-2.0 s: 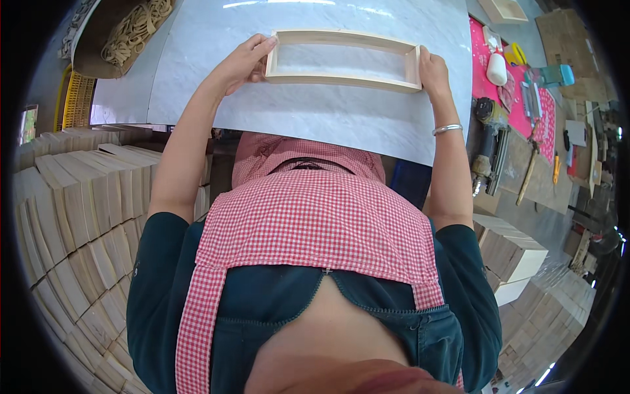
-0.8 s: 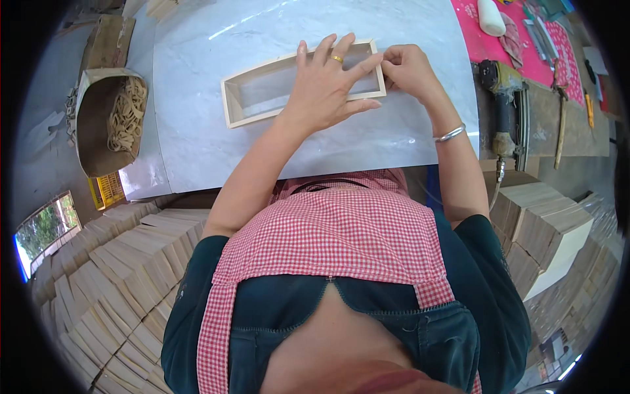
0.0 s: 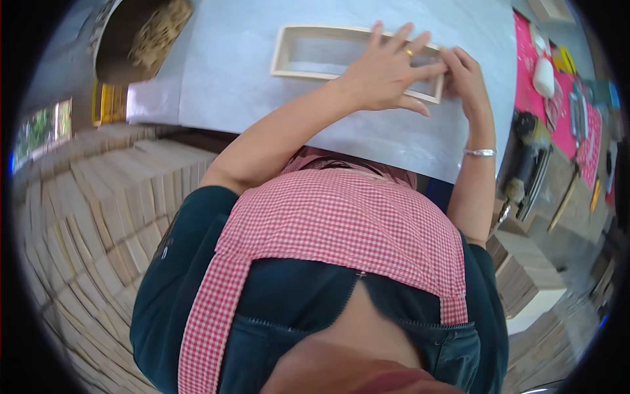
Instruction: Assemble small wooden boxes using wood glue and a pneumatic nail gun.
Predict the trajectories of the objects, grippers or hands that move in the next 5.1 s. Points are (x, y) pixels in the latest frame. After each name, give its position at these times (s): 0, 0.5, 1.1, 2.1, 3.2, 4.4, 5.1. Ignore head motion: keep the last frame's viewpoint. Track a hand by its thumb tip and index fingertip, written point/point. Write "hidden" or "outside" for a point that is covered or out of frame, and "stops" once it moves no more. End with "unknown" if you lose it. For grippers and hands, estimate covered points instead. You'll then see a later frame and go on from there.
white glue bottle with red nozzle: (543, 77) (543, 77) (543, 77) (501, 39) (333, 52) (431, 42) (496, 86)
left hand: (425, 103)/(442, 63) (276, 70)/(279, 62) (267, 84)/(263, 72) (322, 92)/(320, 70) (356, 114)/(352, 90) (351, 113)/(347, 91) (348, 111)/(346, 89)
right hand: (442, 50)/(440, 64) (443, 97)/(441, 100) (529, 60)/(541, 55) (507, 59)/(507, 48) (329, 53)/(352, 27) (430, 37)/(457, 32) (501, 81)/(520, 87)

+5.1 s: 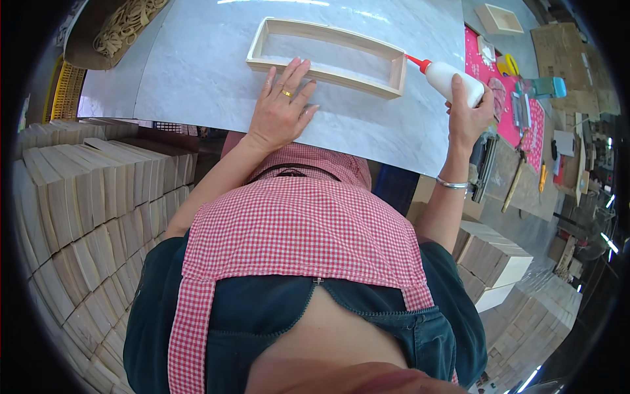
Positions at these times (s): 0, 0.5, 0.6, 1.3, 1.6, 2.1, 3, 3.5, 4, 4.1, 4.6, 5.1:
white glue bottle with red nozzle: (452, 83) (446, 111) (436, 100) (330, 59) (385, 81) (444, 115) (483, 67) (488, 78) stops
flat wooden base panel: hidden hidden hidden hidden hidden hidden hidden hidden (514, 280) (537, 262) (319, 48) (313, 48)
left hand: (313, 106)/(314, 84) (314, 105)/(314, 84) (316, 105)/(316, 86) (318, 108)/(319, 90) (318, 107)/(318, 89) (313, 108)/(315, 89) (293, 113)/(300, 94) (277, 102)/(295, 95) (295, 107)/(309, 96) (295, 107)/(300, 93) (256, 69)/(249, 57) (256, 61)/(251, 54)
right hand: (457, 78)/(472, 83) (455, 104)/(466, 104) (441, 94)/(452, 93) (333, 54)/(358, 45) (391, 72)/(410, 68) (451, 108)/(463, 107) (473, 68)/(482, 69) (538, 224)/(536, 246) (535, 243)/(520, 260) (540, 217)/(541, 231) (371, 85)/(357, 29) (365, 71)/(347, 23)

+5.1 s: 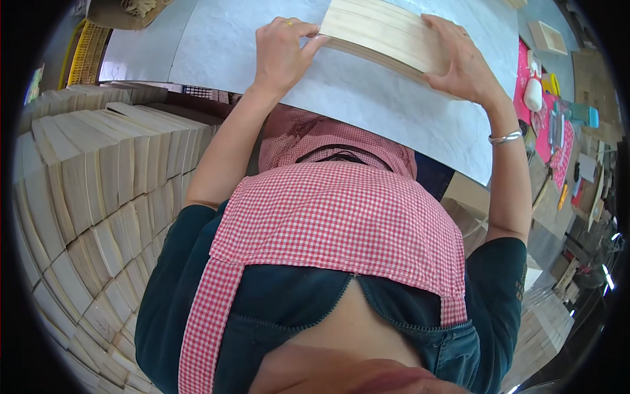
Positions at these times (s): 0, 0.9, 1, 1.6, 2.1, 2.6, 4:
flat wooden base panel: (384, 34) (398, 42) (403, 42) (402, 42) (410, 52) stops
left hand: (324, 38)/(318, 29) (316, 38)/(310, 30) (316, 38)/(310, 30) (311, 39)/(307, 32) (319, 53)/(313, 39) (436, 92)/(438, 70) (455, 94)/(444, 72)
right hand: (432, 68)/(424, 18) (474, 104)/(477, 96) (465, 107)/(467, 104) (461, 102)/(461, 102) (477, 95)/(475, 93) (466, 61)/(462, 60) (517, 156)/(519, 163)

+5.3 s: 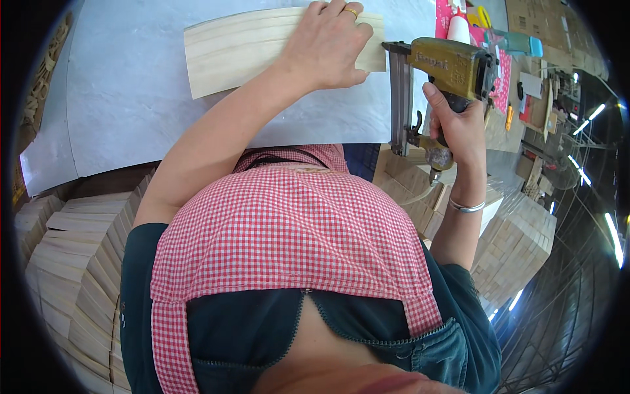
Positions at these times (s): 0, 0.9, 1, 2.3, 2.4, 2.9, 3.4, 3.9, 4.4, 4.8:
rectangular wooden box frame: (271, 64) (271, 64) (271, 64) (312, 52) (316, 52) (311, 52) (302, 47) stops
flat wooden base panel: (281, 47) (281, 47) (281, 47) (307, 42) (309, 41) (301, 35) (261, 17) stops
pneumatic nail gun: (440, 84) (444, 53) (452, 57) (416, 103) (390, 109) (339, 111) (326, 82) (308, 60) (318, 11) (312, 7)
left hand: (367, 64)/(363, 36) (310, 67)/(310, 28) (282, 69)/(282, 31) (258, 87)/(246, 50) (259, 89)/(245, 53) (266, 87)/(252, 50) (238, 74)/(226, 47) (199, 75)/(184, 59) (193, 75)/(174, 66) (196, 75)/(175, 68)
right hand: (427, 88)/(431, 96) (427, 53)/(434, 67) (433, 57)/(439, 70) (395, 112)/(407, 107) (375, 121)/(389, 112) (327, 132)/(344, 124) (322, 106)/(342, 93) (316, 87)/(335, 67) (328, 32)/(353, 27) (321, 28)/(348, 26)

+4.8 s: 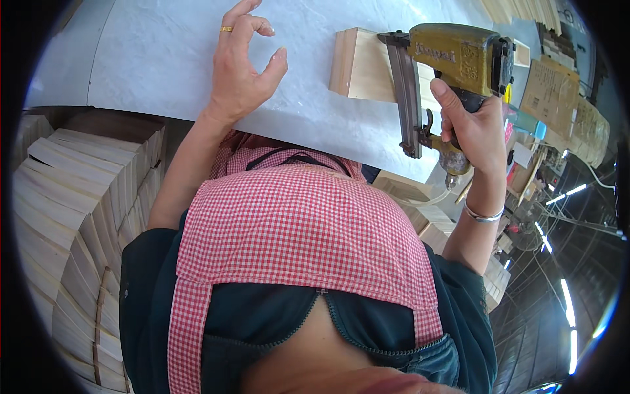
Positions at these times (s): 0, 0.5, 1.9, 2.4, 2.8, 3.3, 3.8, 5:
rectangular wooden box frame: (382, 73) (382, 73) (414, 92) (346, 14) (371, 37) hidden hidden hidden
flat wooden base panel: (380, 35) (380, 35) (432, 73) (351, 24) (377, 51) hidden hidden hidden
pneumatic nail gun: (449, 77) (454, 72) (479, 152) (456, 150) (449, 159) stops
left hand: (281, 53)/(270, 35) (306, 55)/(302, 37) (400, 77)/(401, 45) (315, 44)/(304, 28) (310, 73)/(307, 39) unknown
right hand: (431, 84)/(438, 86) (441, 83)/(448, 91) (471, 153)/(480, 149) (454, 153)/(466, 154) (369, 99)/(370, 71) (301, 154)/(288, 88) (204, 144)/(177, 112) (250, 136)/(236, 109)

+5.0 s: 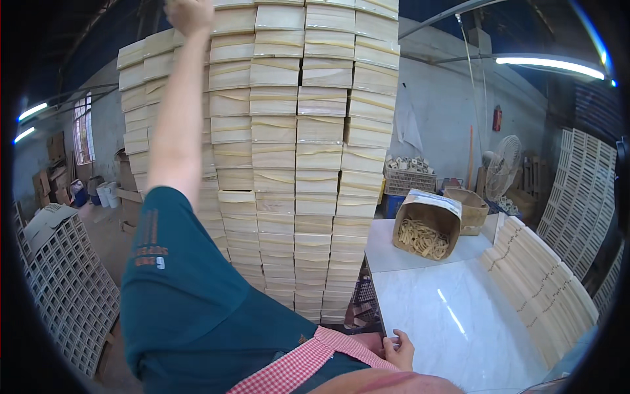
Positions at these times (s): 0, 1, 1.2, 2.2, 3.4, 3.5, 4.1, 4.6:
long grooved wooden strip: hidden hidden hidden hidden (516, 323) (519, 321) (499, 348) (462, 366)
left hand: outside (364, 20)/(372, 13) (365, 23)/(371, 20) (421, 146)/(422, 141) (427, 338)/(435, 331) (451, 327)/(457, 318) (475, 309)/(472, 316) (446, 333)/(444, 341)
right hand: (386, 343)/(393, 335) (385, 351)/(389, 347) (384, 351)/(388, 347) (429, 363)/(433, 357) (567, 357)/(558, 368) unknown

